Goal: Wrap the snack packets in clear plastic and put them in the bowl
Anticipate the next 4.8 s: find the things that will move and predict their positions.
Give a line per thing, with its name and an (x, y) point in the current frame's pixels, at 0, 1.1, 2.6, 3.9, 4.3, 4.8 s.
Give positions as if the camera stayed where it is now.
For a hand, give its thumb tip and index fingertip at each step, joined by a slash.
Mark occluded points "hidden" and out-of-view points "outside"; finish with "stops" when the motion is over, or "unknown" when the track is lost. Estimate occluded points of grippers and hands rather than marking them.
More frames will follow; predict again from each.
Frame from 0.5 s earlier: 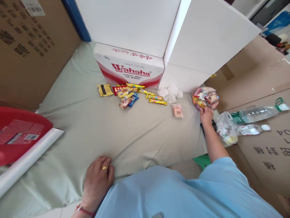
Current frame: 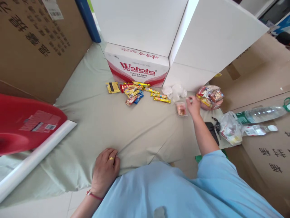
clear plastic wrap piece: (175, 96) (154, 135) (149, 138) (152, 140) (157, 147) (167, 143)
left hand: (117, 156)/(119, 152) (142, 141)/(144, 142) (141, 146)/(136, 144) (133, 148)/(133, 147) (132, 152)/(131, 159) (159, 145)/(156, 142)
right hand: (187, 100)/(188, 98) (160, 139)/(160, 137) (155, 137)/(155, 126) (167, 129)/(167, 130) (169, 130)/(169, 131) (171, 127)/(171, 128)

